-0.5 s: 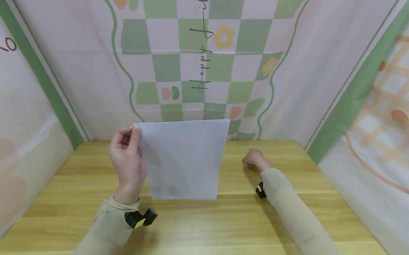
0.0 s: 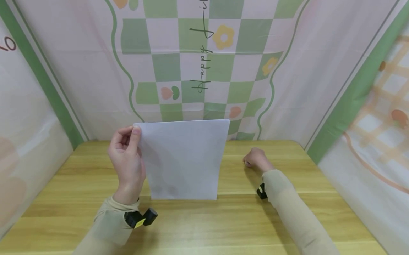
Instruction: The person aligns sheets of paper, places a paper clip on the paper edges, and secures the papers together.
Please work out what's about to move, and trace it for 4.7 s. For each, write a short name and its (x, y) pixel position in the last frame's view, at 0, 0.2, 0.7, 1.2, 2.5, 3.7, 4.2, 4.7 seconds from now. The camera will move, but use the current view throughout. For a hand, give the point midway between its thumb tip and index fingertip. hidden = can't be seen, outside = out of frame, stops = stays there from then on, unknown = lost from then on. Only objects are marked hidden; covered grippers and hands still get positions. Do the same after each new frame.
small paper clip: (246, 163) (245, 162) (245, 162) (245, 160) (243, 153) (242, 148) (240, 146) (235, 144)
right hand: (256, 163) (254, 160) (255, 159) (254, 157) (252, 149) (253, 144) (250, 143) (245, 139)

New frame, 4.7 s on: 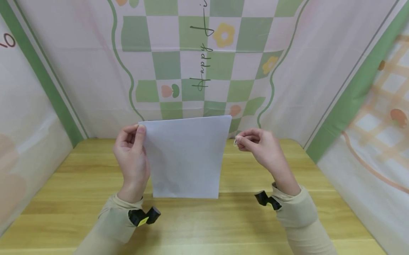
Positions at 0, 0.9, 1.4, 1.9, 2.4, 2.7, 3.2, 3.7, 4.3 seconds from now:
small paper clip: (235, 142) (221, 139) (213, 136) (206, 132) (201, 128) (199, 126) (194, 125) (189, 124) (185, 120)
left hand: (150, 126) (152, 126) (154, 127) (156, 128) (158, 127) (158, 128) (158, 128) (160, 129) (162, 128)
right hand: (245, 138) (231, 135) (222, 134) (215, 130) (211, 126) (208, 124) (204, 123) (198, 122) (195, 118)

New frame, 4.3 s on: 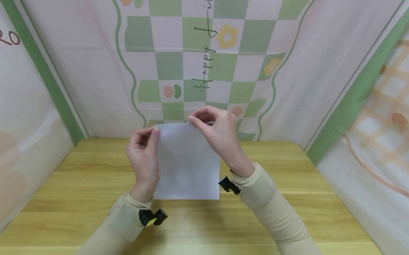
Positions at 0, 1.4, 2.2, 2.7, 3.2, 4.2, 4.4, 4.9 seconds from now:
stack of white paper sheets: (189, 162) (190, 163) (191, 164) (191, 165) (192, 166) (193, 167) stops
small paper clip: (189, 120) (181, 116) (177, 119) (175, 120) (174, 120) (174, 123) stops
right hand: (199, 118) (191, 112) (186, 115) (184, 116) (184, 116) (184, 119) stops

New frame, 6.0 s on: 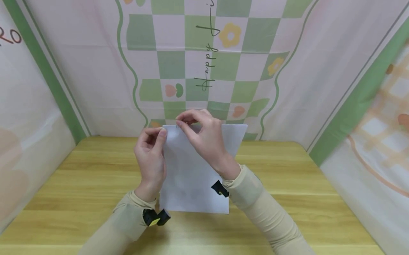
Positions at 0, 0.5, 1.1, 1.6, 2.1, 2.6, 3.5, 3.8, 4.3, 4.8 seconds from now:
right hand: (186, 121) (187, 122) (188, 123) (188, 124) (188, 124) (189, 125) (188, 126) (188, 126) (193, 121) (216, 118)

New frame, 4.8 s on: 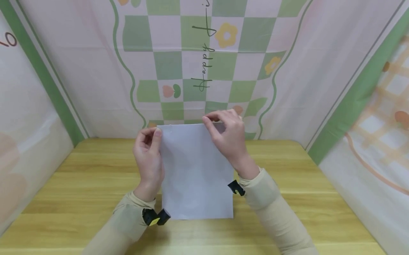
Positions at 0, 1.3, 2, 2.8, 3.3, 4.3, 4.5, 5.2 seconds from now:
stack of white paper sheets: (198, 171) (199, 167) (200, 167) (200, 165) (202, 163) (204, 168) (205, 169) (207, 174)
small paper clip: (172, 129) (170, 127) (171, 126) (174, 120) (176, 117) hidden hidden hidden
left hand: (168, 129) (167, 127) (168, 126) (176, 139) (181, 154) (184, 155) (185, 155) (187, 160)
right hand: (213, 118) (234, 132) (233, 148) (234, 149) (236, 148) (240, 153) (240, 154) (239, 159)

